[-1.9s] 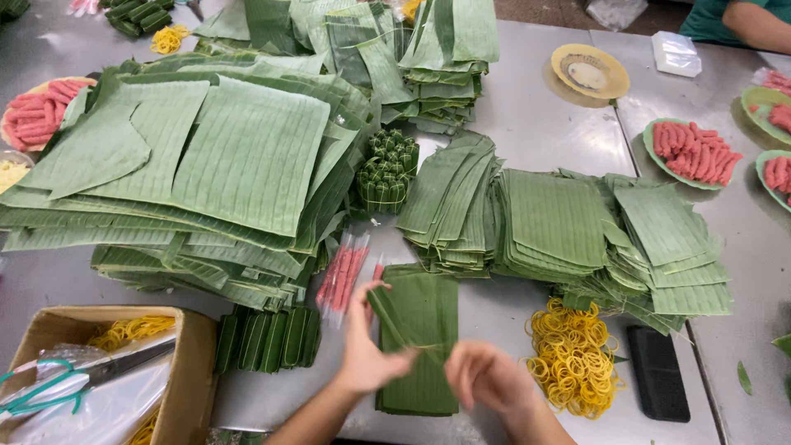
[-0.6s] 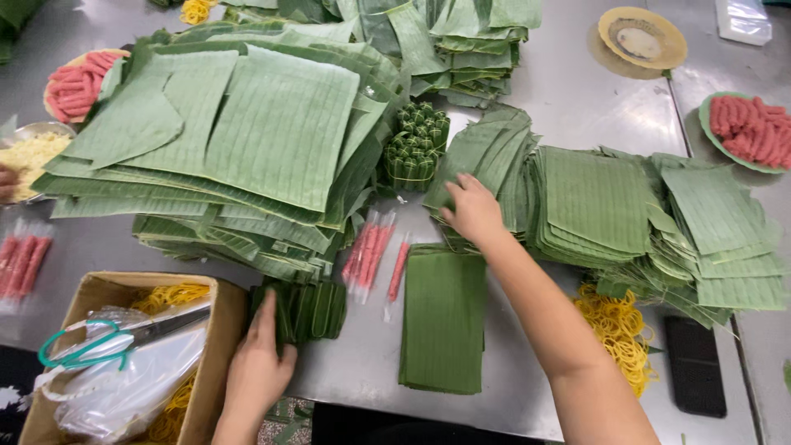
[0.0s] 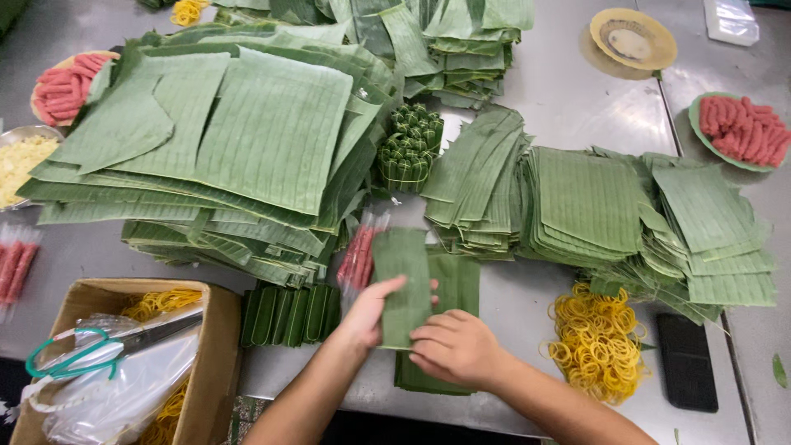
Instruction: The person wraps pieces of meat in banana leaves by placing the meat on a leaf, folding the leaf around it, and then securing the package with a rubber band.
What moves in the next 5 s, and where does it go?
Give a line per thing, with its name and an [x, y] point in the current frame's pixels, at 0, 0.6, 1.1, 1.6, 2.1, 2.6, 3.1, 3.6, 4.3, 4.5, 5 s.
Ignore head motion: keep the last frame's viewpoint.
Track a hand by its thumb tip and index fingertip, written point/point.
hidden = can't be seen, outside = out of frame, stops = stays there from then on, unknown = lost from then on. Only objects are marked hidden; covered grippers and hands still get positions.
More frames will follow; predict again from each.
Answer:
narrow banana leaf strip: [402, 284] [436, 331] [444, 363] [437, 313] [443, 303] [439, 309] [448, 300] [433, 304] [440, 326] hidden hidden
plastic-wrapped pink meat stick: [398, 266] [398, 266] [398, 266] [395, 258] [440, 313] [446, 321] hidden hidden hidden hidden hidden
left hand: [397, 275]/[423, 273] [396, 293]/[434, 293] [451, 361]/[445, 354] [392, 280]/[390, 242] [411, 310]/[425, 310] [440, 337]/[432, 332] [437, 325]/[434, 314] [438, 373]/[439, 354] [432, 327]/[427, 319] [434, 330]/[430, 319] [433, 321]/[429, 312]
right hand: [423, 354]/[422, 342] [453, 364]/[425, 345] [445, 328]/[463, 327] [428, 349]/[419, 327] [462, 324]/[459, 340] [452, 354]/[447, 329] [450, 330]/[450, 314] [453, 318]/[447, 297] [449, 334]/[454, 316] [444, 355]/[443, 331] [445, 334]/[443, 312]

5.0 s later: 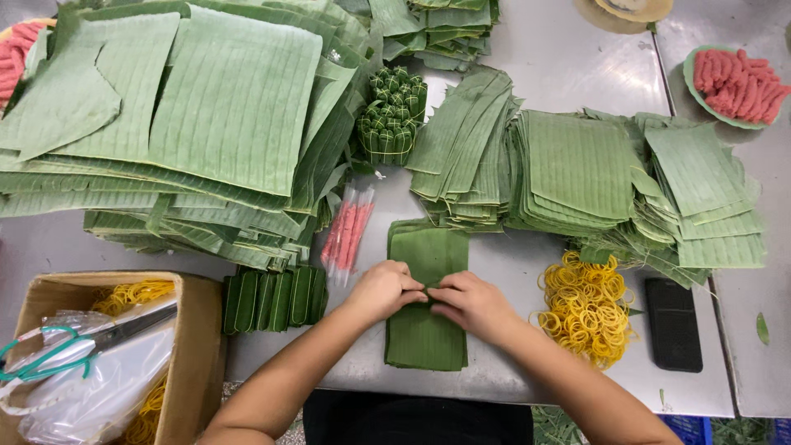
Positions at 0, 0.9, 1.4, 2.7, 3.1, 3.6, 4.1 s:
banana leaf wrapper: [428, 284] [428, 248] [451, 277] hidden hidden [438, 356] [481, 315]
left hand: [424, 300]/[419, 291] [419, 259]/[416, 229] [430, 276]/[425, 248] [443, 350]/[447, 251] [442, 316]/[454, 265] [439, 307]/[483, 331] [455, 341]/[479, 283]
right hand: [437, 313]/[434, 291] [433, 262]/[433, 237] [476, 264]/[468, 255] [464, 349]/[463, 285] [455, 321]/[441, 290] [453, 320]/[448, 304] [487, 301]/[470, 296]

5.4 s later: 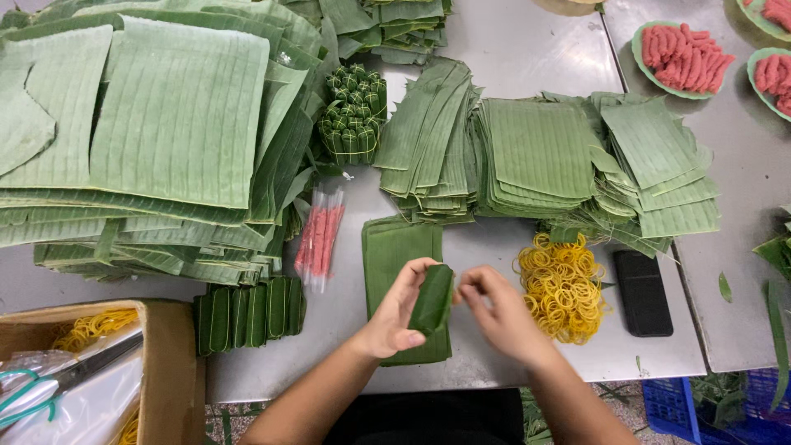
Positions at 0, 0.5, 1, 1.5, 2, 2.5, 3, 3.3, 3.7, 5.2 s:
banana leaf wrapper: [431, 300] [402, 280] [350, 247] [416, 286] [377, 336] [233, 302] hidden hidden hidden hidden
yellow rubber band: [457, 294] [407, 283] [398, 291] [415, 287] [377, 336] hidden hidden hidden hidden hidden
narrow banana leaf strip: hidden hidden hidden [400, 130] [400, 130] [408, 132] [347, 227] [347, 221] [360, 237] [402, 320]
narrow banana leaf strip: hidden hidden hidden hidden hidden hidden [410, 135] [416, 132] [414, 136] [399, 347]
left hand: [424, 338]/[440, 265] [416, 314]/[386, 241] [384, 280]/[349, 225] [430, 325]/[399, 248] [369, 387]/[386, 293] [251, 338]/[243, 296] [360, 237]/[381, 226] [364, 249]/[366, 234] [367, 262]/[382, 245] [413, 286]/[428, 282]
right hand: [466, 293]/[465, 289] [430, 339]/[432, 337] [451, 351]/[453, 354] [429, 318]/[412, 296] [400, 297]/[397, 315] [410, 167]/[410, 161] [388, 283]/[390, 272] [399, 195]/[402, 177] [403, 197]/[406, 189] [448, 265]/[445, 269]

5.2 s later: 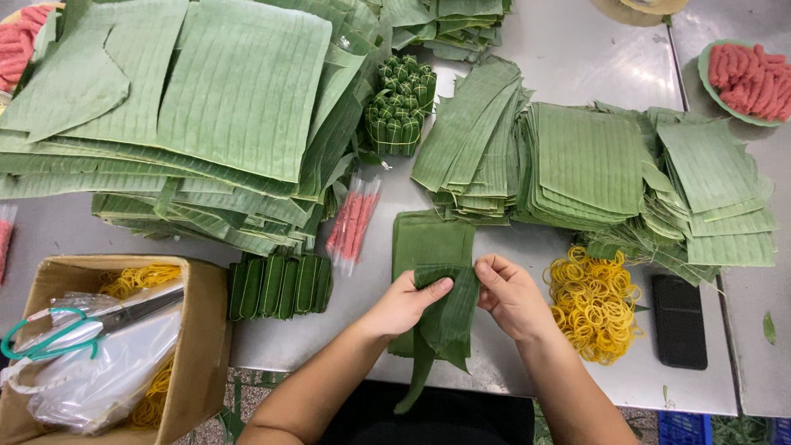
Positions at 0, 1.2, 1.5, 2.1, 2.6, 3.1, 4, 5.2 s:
narrow banana leaf strip: [445, 309] [431, 273] [434, 255] [434, 255] [429, 267] [430, 268] [419, 294] [440, 292]
narrow banana leaf strip: [429, 340] [436, 248] [434, 237] [434, 237] [433, 244] [432, 245] [428, 267] hidden
plastic-wrapped pink meat stick: hidden [370, 207] [420, 278] [428, 311] [431, 308] hidden hidden hidden
banana leaf wrapper: [430, 253] [430, 253] [430, 253] [430, 253] [430, 253] [430, 253] [427, 281] [452, 275]
left hand: [447, 282]/[463, 281] [377, 226]/[361, 203] [420, 286]/[422, 261] [409, 304]/[398, 312] [424, 328]/[426, 310] [423, 308]/[424, 293] [412, 356]/[417, 342] [432, 319]/[433, 301]
right hand: [485, 266]/[481, 271] [420, 327]/[410, 305] [443, 302]/[434, 283] [449, 317]/[461, 321] [442, 330]/[440, 309] [439, 311]/[440, 293] [444, 364]/[433, 307] [438, 322]/[440, 305]

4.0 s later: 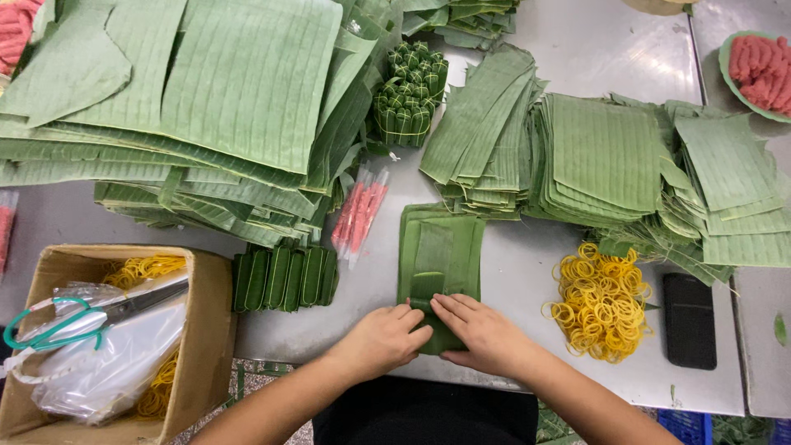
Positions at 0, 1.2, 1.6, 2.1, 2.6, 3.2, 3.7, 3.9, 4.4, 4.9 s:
narrow banana leaf strip: [428, 294] [448, 291] hidden hidden hidden hidden hidden hidden hidden hidden
banana leaf wrapper: [440, 284] [465, 278] [482, 287] [475, 257] [467, 265] [463, 375] [447, 392] [451, 415] [432, 390] outside
left hand: [413, 350]/[419, 336] [434, 313]/[435, 295] [431, 294]/[431, 283] [432, 258]/[437, 241] [447, 242]/[442, 210] [463, 297]/[471, 278] [472, 320]/[461, 265] [469, 320]/[476, 291] [462, 302]/[483, 296] [450, 312]/[486, 330]
right hand: [446, 358]/[435, 301] [440, 316]/[442, 298] [444, 297]/[444, 275] [451, 264]/[449, 239] [458, 241]/[455, 215] [461, 336]/[459, 284] [481, 321]/[474, 280] [471, 332]/[465, 298] [457, 330]/[456, 296] [458, 319]/[454, 305]

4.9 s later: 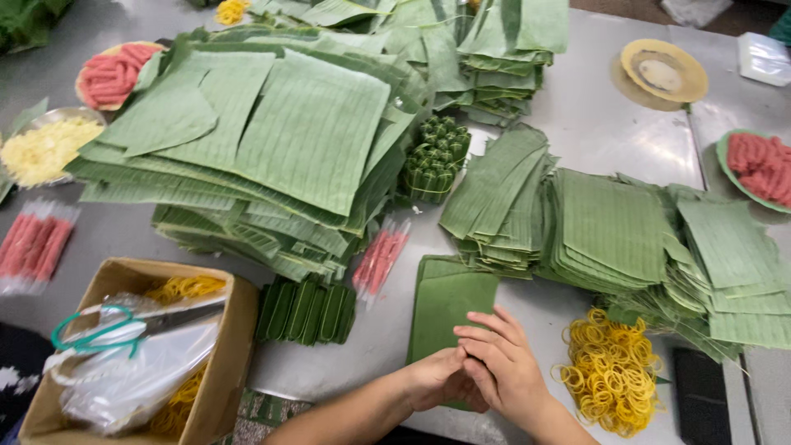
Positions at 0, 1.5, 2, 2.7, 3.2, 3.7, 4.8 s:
banana leaf wrapper: [467, 377] [483, 364] [455, 358] [405, 288] [452, 329] [410, 368] [297, 315]
yellow rubber band: hidden [641, 337] [492, 327] [434, 332] [451, 330] [410, 368] hidden
narrow banana leaf strip: hidden hidden hidden hidden [469, 184] [469, 184] [445, 303]
left hand: [458, 354]/[492, 378] [478, 404]/[489, 325] [451, 399]/[472, 321] [419, 314]/[420, 273] [463, 368]/[446, 288] [400, 419]/[433, 327] [437, 308]/[449, 292]
right hand: [466, 360]/[462, 345] [633, 341]/[641, 340] [504, 323]/[497, 331] [459, 407]/[450, 397] [466, 363]/[440, 338] [442, 333]/[432, 352] [475, 319]/[471, 318]

